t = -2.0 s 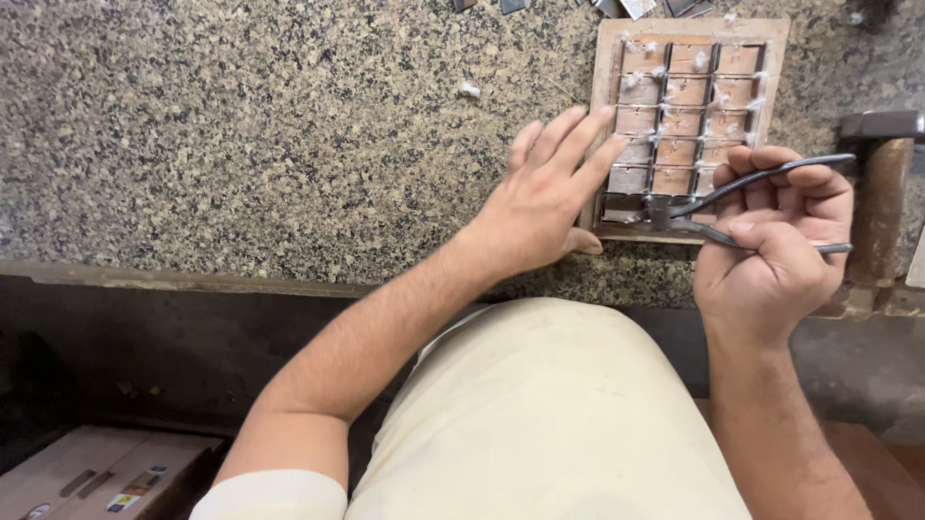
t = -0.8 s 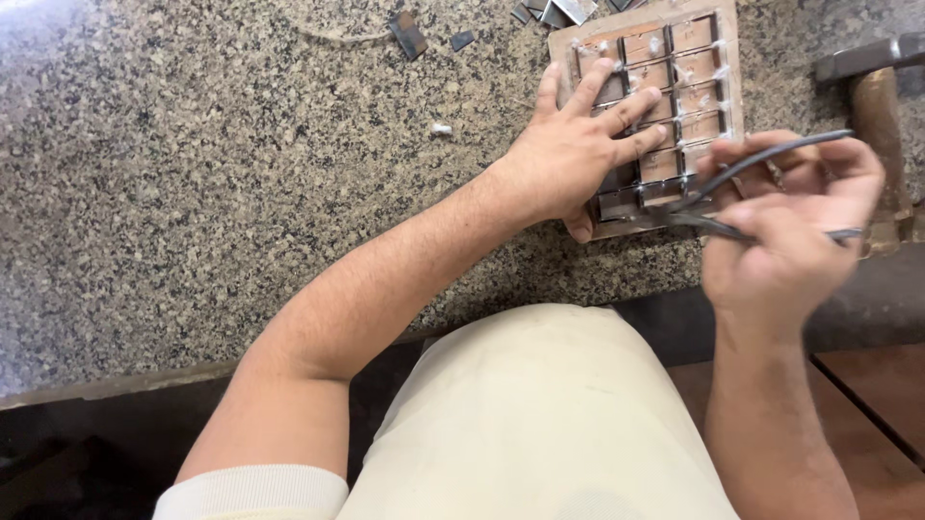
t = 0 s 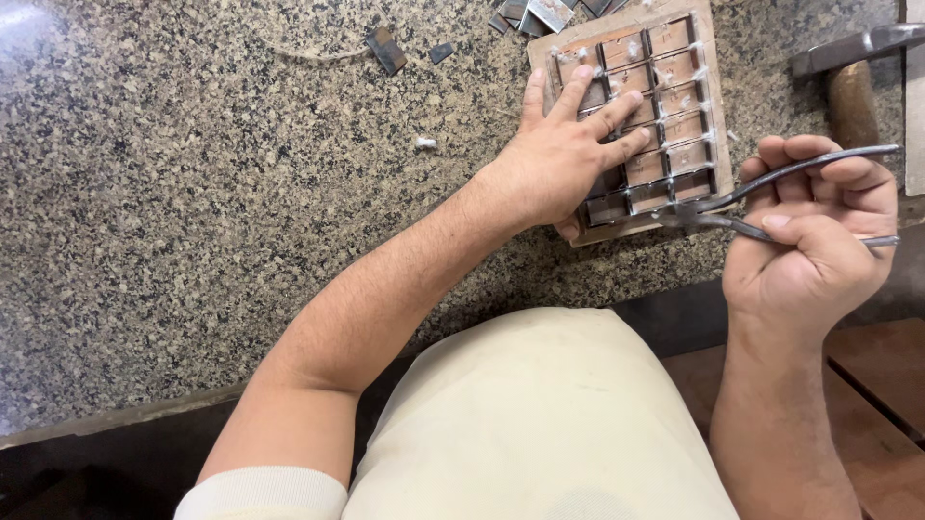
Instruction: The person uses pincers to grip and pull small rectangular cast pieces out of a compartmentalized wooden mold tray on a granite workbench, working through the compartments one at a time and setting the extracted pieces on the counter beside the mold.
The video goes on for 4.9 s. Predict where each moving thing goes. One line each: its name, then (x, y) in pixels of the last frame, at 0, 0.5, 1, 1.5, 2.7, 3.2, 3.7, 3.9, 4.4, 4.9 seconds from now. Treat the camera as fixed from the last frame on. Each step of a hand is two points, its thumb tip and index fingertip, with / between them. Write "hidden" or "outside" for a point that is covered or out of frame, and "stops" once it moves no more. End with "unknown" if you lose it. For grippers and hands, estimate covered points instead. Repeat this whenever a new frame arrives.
dark steel pincers: (744, 211) (704, 208) (694, 235) (679, 238) (556, 260) (611, 249) (781, 230) (828, 222) (751, 183) (695, 113)
thin rectangular metal piece: hidden hidden hidden hidden hidden hidden (705, 201) (729, 207) (650, 197) (615, 153)
left hand: (563, 246)/(647, 132) (560, 239)/(648, 130) (562, 239)/(648, 131) (567, 198)/(648, 133) (598, 169)/(647, 139) (577, 219)/(640, 142) (568, 207)/(646, 147) (563, 205)/(646, 142) (543, 219)/(543, 176) (576, 267)/(577, 239)
right hand: (784, 216)/(827, 176) (749, 218)/(795, 157) (721, 242)/(775, 218) (696, 245)/(748, 224) (571, 257)/(552, 227) (616, 246)/(586, 230) (798, 271)/(851, 246) (856, 262)/(920, 242) (792, 179)/(859, 170) (735, 90)/(792, 58)

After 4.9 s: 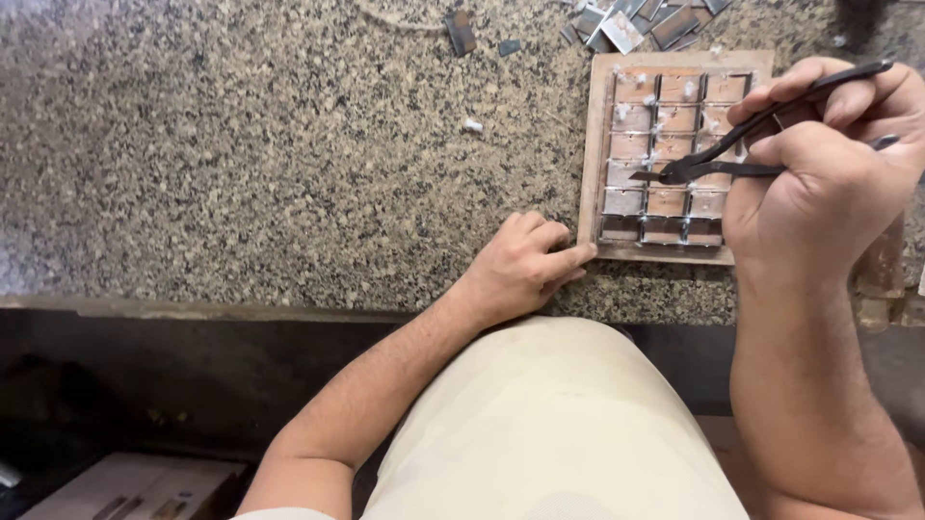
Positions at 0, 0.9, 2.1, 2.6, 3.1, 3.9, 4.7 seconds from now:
dark steel pincers: (730, 156) (792, 66) (689, 238) (676, 252) (653, 236) (614, 210) (616, 202)
left hand: (581, 279)/(590, 252) (592, 268)/(586, 264) (590, 261)/(598, 256) (589, 262)/(596, 256) (595, 263)/(597, 256) (592, 268)/(594, 255) (601, 204)/(579, 179)
right hand: (772, 144)/(832, 124) (857, 72)/outside (726, 264)/(769, 217) (700, 251)/(728, 235) unknown

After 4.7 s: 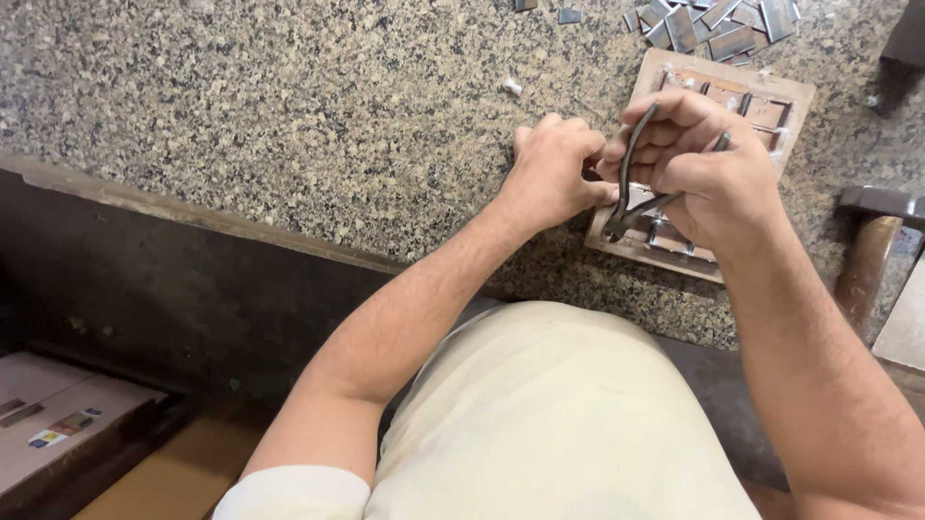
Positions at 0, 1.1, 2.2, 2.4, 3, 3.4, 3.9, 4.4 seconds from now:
dark steel pincers: (636, 198) (663, 269) (799, 118) (820, 201) (738, 263) (723, 271) (725, 275) (733, 273)
left hand: (613, 202)/(598, 171) (622, 202)/(604, 183) (560, 115)/(548, 98) (593, 151)/(591, 120) (632, 269)/(653, 205) (633, 257)/(652, 209) (632, 259)/(651, 211) (639, 263)/(656, 214)
right hand: (661, 180)/(634, 119) (678, 274)/(629, 262) (864, 127)/outside (887, 214)/outside (781, 281)/(838, 245) (750, 287)/(815, 263) (729, 267)/(750, 265) (758, 276)/(803, 274)

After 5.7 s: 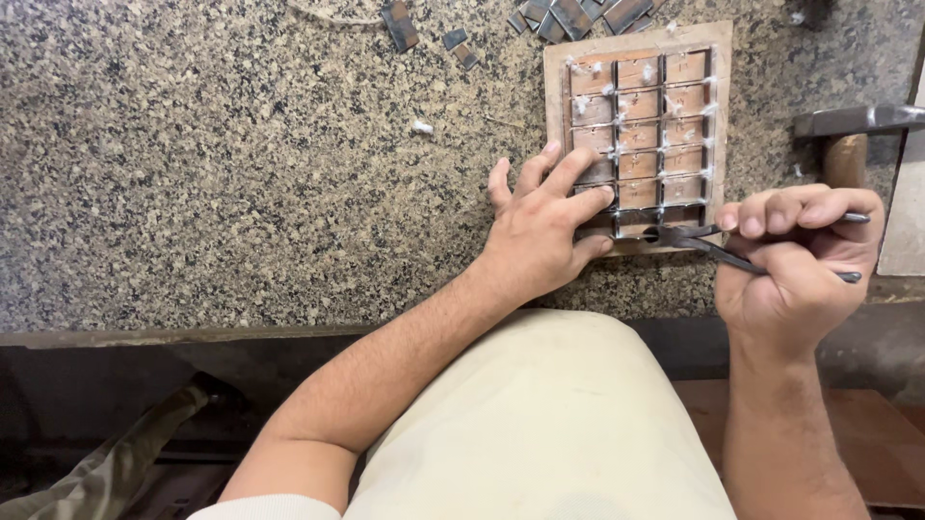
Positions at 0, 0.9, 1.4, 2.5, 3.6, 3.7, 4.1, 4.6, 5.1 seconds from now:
dark steel pincers: (723, 243) (732, 235) (725, 235) (795, 168) (761, 230) (760, 234) (759, 237) (772, 218) (801, 162)
rusty rectangular metal piece: (640, 237) (641, 236) (640, 236) (684, 183) (469, 20) stops
left hand: (603, 253)/(606, 200) (603, 254)/(609, 201) (599, 256)/(607, 200) (600, 254)/(607, 197) (624, 255)/(638, 232) (625, 253)/(636, 232) (627, 256)/(639, 228) stops
right hand: (765, 242)/(808, 226) (776, 236)/(830, 214) (768, 234)/(821, 202) (871, 145)/(904, 110) (804, 231)/(859, 192) (797, 230)/(852, 203) (790, 223)/(823, 211) (824, 214)/(872, 187) (913, 204)/outside

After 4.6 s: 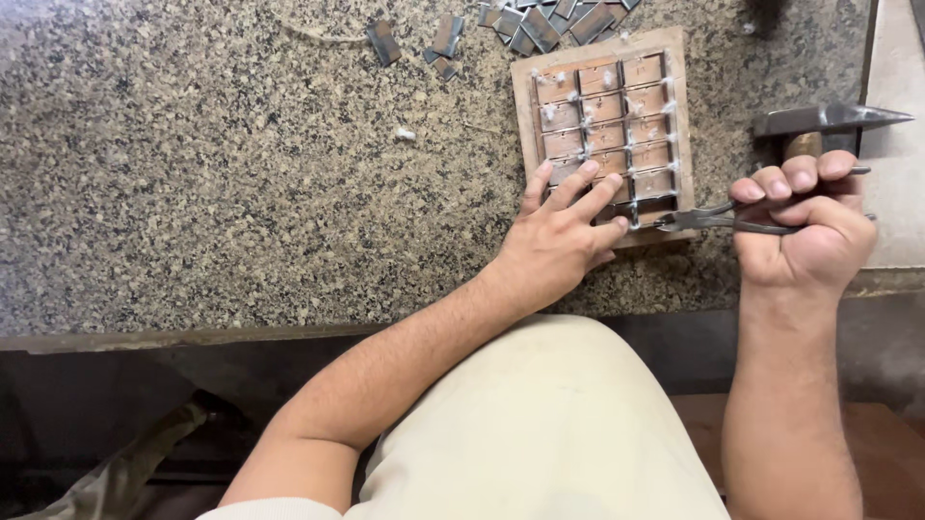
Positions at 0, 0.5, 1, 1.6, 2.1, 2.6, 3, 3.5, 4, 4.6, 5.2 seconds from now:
dark steel pincers: (740, 215) (760, 159) (785, 85) (725, 203) (686, 229) (685, 209) (782, 188) (722, 217) (693, 221) (700, 207) (712, 178)
shiny rectangular metal piece: hidden hidden hidden hidden hidden hidden hidden (611, 206) (617, 205) (619, 209) (629, 198)
left hand: (606, 257)/(620, 227) (606, 257)/(620, 229) (598, 254)/(611, 227) (594, 254)/(606, 226) (598, 252)/(606, 227) (606, 251)/(605, 231) (604, 253)/(606, 229) (602, 253)/(611, 226) (602, 254)/(613, 223) (588, 244)/(613, 227) (606, 250)/(615, 222)
right hand: (789, 209)/(830, 181) (868, 196)/(906, 176) (860, 110)/(896, 79) (767, 212)/(810, 192) (711, 226)/(716, 235) (719, 199)/(737, 214) (804, 188)/(834, 205) (743, 205)/(773, 229) (721, 210)/(734, 225) (728, 186)/(758, 211) (757, 140)/(764, 168)

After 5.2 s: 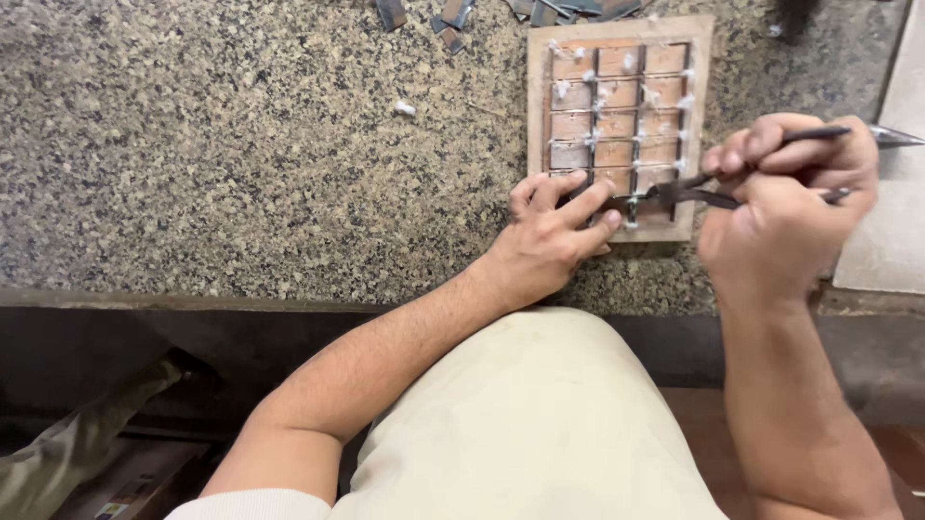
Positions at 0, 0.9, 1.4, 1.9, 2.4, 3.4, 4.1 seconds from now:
dark steel pincers: (718, 188) (845, 210) (815, 184) (776, 111) (817, 106) (710, 199) (722, 188)
shiny rectangular metal piece: (630, 198) (741, 198) (703, 182) (662, 116) outside stops
left hand: (601, 248)/(613, 220) (605, 254)/(622, 216) (628, 281)/(649, 211) (616, 267)/(636, 214) (596, 265)/(623, 201) (599, 264)/(642, 214) (606, 269)/(640, 223)
right hand: (769, 153)/(773, 184) (918, 221)/outside (881, 194)/outside (861, 96)/outside (882, 117)/outside (747, 183)/(783, 189) (767, 174)/(803, 164)

